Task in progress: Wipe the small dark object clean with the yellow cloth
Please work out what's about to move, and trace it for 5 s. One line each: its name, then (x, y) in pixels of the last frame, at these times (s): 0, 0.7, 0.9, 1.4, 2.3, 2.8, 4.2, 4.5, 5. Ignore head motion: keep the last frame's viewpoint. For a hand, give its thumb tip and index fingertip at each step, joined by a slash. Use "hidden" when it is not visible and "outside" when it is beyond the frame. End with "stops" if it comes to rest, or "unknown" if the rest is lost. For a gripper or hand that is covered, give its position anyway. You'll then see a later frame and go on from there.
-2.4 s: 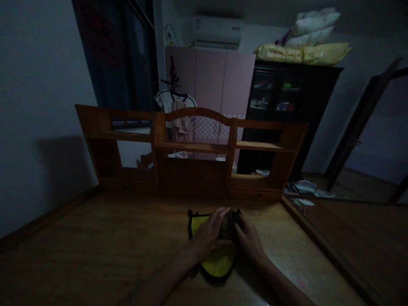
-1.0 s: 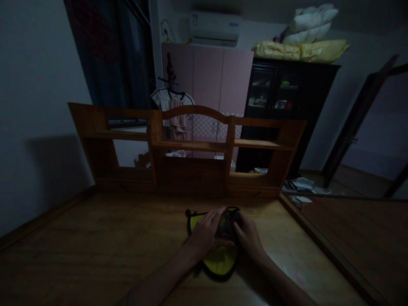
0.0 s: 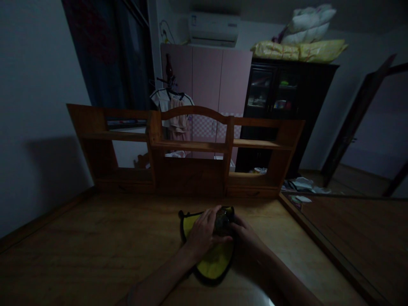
yellow cloth with dark trim: (210, 247) (211, 246) (213, 247) (214, 247) (214, 248) (214, 249) (220, 249) (218, 245) (212, 243)
left hand: (231, 239)/(223, 208) (236, 248)/(229, 211) (235, 248)/(228, 211) (234, 247)/(228, 211) (234, 248)/(228, 211) (234, 247)/(227, 211) (233, 243)/(226, 212) stops

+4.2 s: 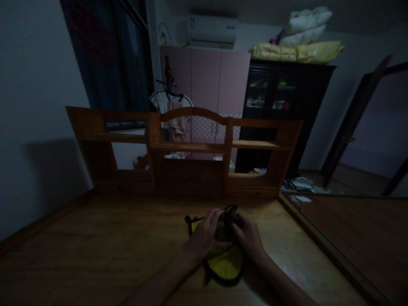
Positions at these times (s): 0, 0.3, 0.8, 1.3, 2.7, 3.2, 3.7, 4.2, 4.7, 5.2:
yellow cloth with dark trim: (220, 250) (218, 247) (212, 245) (214, 248) (218, 253) stops
left hand: (233, 244)/(226, 213) (229, 240)/(224, 212) (231, 243)/(227, 213) (232, 247)/(227, 215) (229, 242)/(224, 212) (232, 245)/(226, 215) (231, 246)/(228, 218) (225, 225)/(221, 207) (228, 248)/(233, 213) (229, 245)/(229, 212)
right hand: (232, 222)/(230, 218) (232, 224)/(227, 218) (229, 227)/(224, 213) (230, 226)/(225, 215) (232, 224)/(228, 225) (231, 225)/(226, 219) (229, 230)/(223, 218) (230, 224)/(226, 216) stops

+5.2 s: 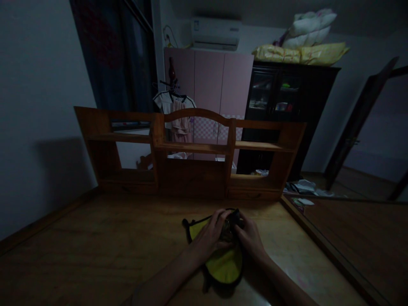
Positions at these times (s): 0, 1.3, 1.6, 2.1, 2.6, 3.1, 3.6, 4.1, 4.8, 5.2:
yellow cloth with dark trim: (219, 252) (223, 255) (224, 253) (217, 258) (219, 243) (222, 240) (221, 241) (221, 242) (220, 243) (216, 250)
left hand: (231, 246)/(231, 212) (234, 248)/(230, 215) (230, 242)/(226, 211) (228, 236)/(228, 213) (228, 243)/(238, 221) (227, 243)/(232, 215) (229, 238)/(228, 211) (225, 238)/(228, 211) (228, 239)/(228, 211) (230, 241)/(232, 216)

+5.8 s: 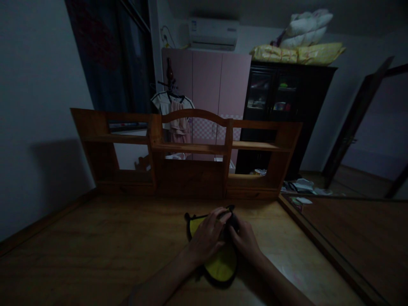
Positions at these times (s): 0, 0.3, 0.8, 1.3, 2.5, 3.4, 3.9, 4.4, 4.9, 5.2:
yellow cloth with dark trim: (216, 249) (216, 249) (217, 249) (217, 248) (215, 231) (213, 241) (218, 236) (223, 231) (219, 238) (216, 238)

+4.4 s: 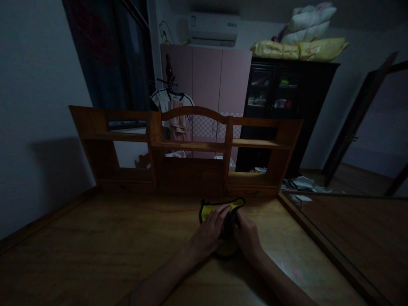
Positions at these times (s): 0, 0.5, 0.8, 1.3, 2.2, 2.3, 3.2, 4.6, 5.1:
small dark glossy object: (227, 225) (223, 226) (223, 225) (225, 226) (226, 226) (226, 226) (225, 229) (222, 224) (219, 220)
yellow cloth with dark trim: (222, 228) (219, 234) (216, 235) (215, 234) (217, 235) (218, 235) (220, 235) (211, 246) (209, 243)
left hand: (221, 235)/(230, 209) (227, 234)/(227, 211) (222, 230)/(227, 212) (217, 230)/(229, 213) (220, 230)/(231, 211) (221, 230)/(231, 211) (230, 241)/(229, 212) (225, 232)/(226, 209) (228, 231)/(219, 204)
right hand: (236, 222)/(230, 218) (231, 219)/(230, 217) (227, 221)/(225, 210) (228, 221)/(226, 208) (232, 222)/(228, 215) (232, 222)/(228, 216) (234, 220)/(229, 218) (229, 221)/(223, 218) (228, 222)/(221, 217)

